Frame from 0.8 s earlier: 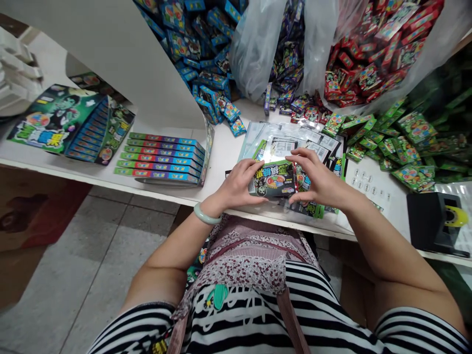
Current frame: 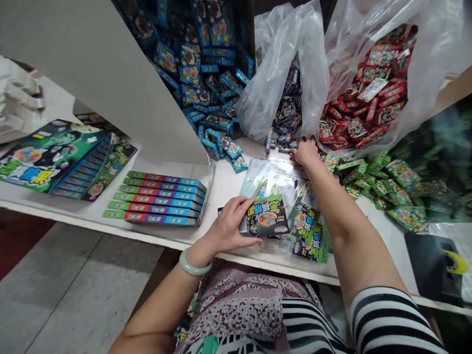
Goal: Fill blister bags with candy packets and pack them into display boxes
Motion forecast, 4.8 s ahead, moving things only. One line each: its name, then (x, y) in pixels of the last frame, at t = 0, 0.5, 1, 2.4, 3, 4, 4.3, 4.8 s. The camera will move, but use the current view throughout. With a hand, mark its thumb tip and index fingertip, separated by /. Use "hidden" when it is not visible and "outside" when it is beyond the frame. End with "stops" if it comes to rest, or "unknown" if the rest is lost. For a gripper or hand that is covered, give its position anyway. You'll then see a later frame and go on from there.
green and black printed blister bag: (263, 216) (263, 216) (266, 216) (271, 222) (250, 220) (257, 214) (266, 222) (269, 223)
purple candy packet: hidden (293, 152) (312, 200) (290, 226) hidden hidden hidden hidden
blue candy packet: hidden hidden hidden hidden (234, 148) (300, 199) (304, 225) (303, 226)
left hand: (260, 238)/(257, 196) (260, 237)/(258, 194) (262, 238)/(261, 198) (268, 244)/(265, 200) (250, 251)/(239, 199) (256, 236)/(252, 198) (261, 243)/(263, 202) (264, 245)/(267, 205)
right hand: (292, 149)/(300, 140) (290, 160)/(295, 143) (315, 189)/(315, 188) (298, 236)/(290, 220) (231, 151)/(237, 145) (296, 211)/(298, 190) (309, 237)/(294, 215) (304, 240)/(293, 218)

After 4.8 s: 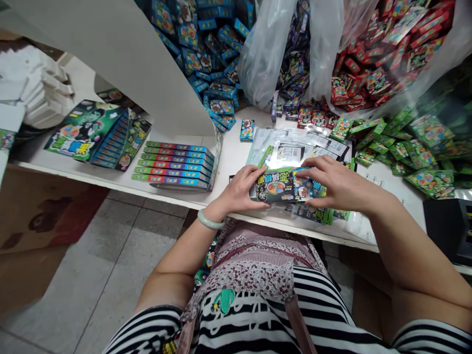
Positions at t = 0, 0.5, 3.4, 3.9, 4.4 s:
green and black printed blister bag: (272, 186) (271, 190) hidden hidden (278, 230)
blue candy packet: (305, 186) (303, 193) hidden hidden (291, 203)

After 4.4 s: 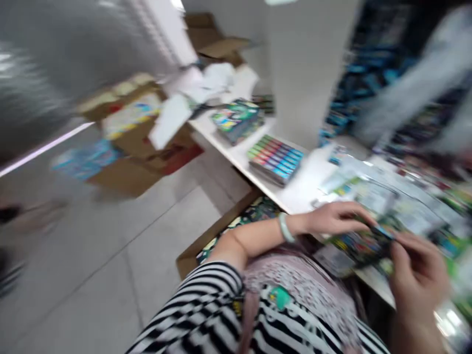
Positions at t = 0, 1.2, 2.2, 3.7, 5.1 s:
green and black printed blister bag: (353, 250) outside (408, 245) (358, 126) (300, 143)
left hand: (367, 232)/(370, 231) (375, 227)/(366, 218) (379, 229)/(372, 219) (322, 161)/(335, 158) (294, 140)/(294, 140)

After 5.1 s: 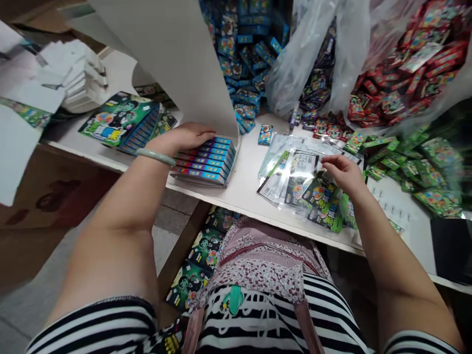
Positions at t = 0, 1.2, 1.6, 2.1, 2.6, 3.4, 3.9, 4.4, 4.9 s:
green and black printed blister bag: (210, 141) (228, 144) stops
green and black printed blister bag: (302, 177) (318, 194) (313, 179) (300, 180) (301, 180) (298, 225) (301, 227) (298, 227) (298, 230)
left hand: (213, 135)/(216, 134) (310, 182)/(317, 180) (297, 181)/(303, 171) (297, 175)/(300, 175) (292, 188)/(292, 180) (294, 191)/(292, 195) (303, 197)/(300, 190) (302, 194)/(295, 195) (302, 204)/(299, 201)
right hand: (325, 163)/(324, 160) (341, 184)/(343, 183) (333, 173)/(324, 174) (318, 180)/(319, 181) (303, 205)/(309, 204) (321, 201)/(319, 202) (321, 201)/(322, 199) (314, 199)/(317, 200) (317, 210)/(315, 210)

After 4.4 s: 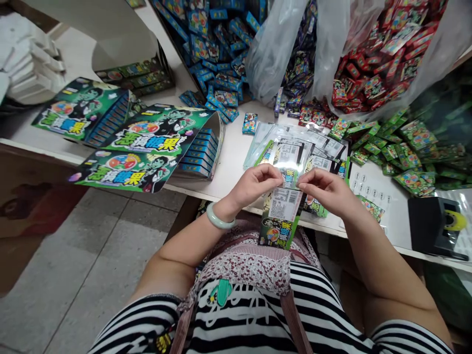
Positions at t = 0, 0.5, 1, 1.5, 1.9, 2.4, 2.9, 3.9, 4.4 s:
green and black printed blister bag: (282, 214) (282, 217) (285, 213) (287, 212) (283, 213) (285, 214) (284, 211) (263, 163) (269, 166)
green candy packet: hidden hidden hidden hidden hidden hidden hidden (412, 179) (393, 175)
left hand: (284, 181)/(277, 183) (284, 191)/(282, 189) (282, 182)/(277, 180) (286, 182)/(280, 180) (287, 184)/(281, 182) (290, 184)/(286, 185) (288, 182)/(283, 183) (247, 149)/(244, 139) unknown
right hand: (295, 185)/(300, 187) (300, 197)/(297, 197) (368, 174)/(365, 171) (373, 180)/(373, 181) (370, 179)/(372, 181) (304, 186)/(307, 188) (291, 179)/(293, 180) (408, 173)/(413, 168) (400, 174)/(402, 173)

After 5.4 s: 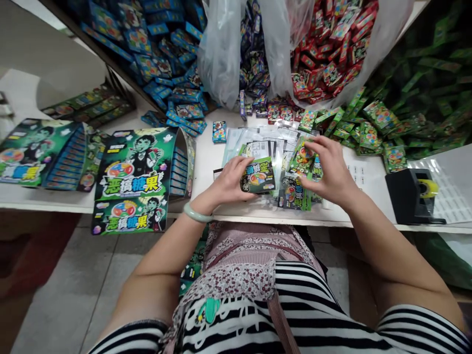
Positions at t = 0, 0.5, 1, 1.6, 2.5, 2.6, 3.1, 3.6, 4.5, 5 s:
green and black printed blister bag: (255, 176) (253, 186) (254, 188) (259, 186) (240, 174) (240, 173) (244, 178) (250, 180) (259, 181) (250, 178)
green candy packet: (303, 157) (286, 186) (288, 187) (287, 183) hidden hidden hidden hidden hidden hidden
red candy packet: hidden hidden hidden hidden hidden (324, 76) (300, 140) (300, 163) (284, 175) hidden
left hand: (254, 197)/(254, 158) (254, 204)/(256, 167) (254, 208)/(257, 169) (259, 206)/(259, 166) (245, 192)/(236, 152) (244, 191)/(235, 151) (248, 196)/(242, 159) (251, 198)/(247, 161) (260, 202)/(258, 163) (257, 198)/(249, 158)
right hand: (301, 176)/(300, 144) (289, 200)/(275, 177) (294, 199)/(276, 181) (281, 198)/(270, 167) (316, 77)/(312, 74) (312, 80)/(313, 78) (301, 138)/(304, 138) (294, 153)/(301, 140) (285, 191)/(272, 166) (273, 151)/(267, 147)

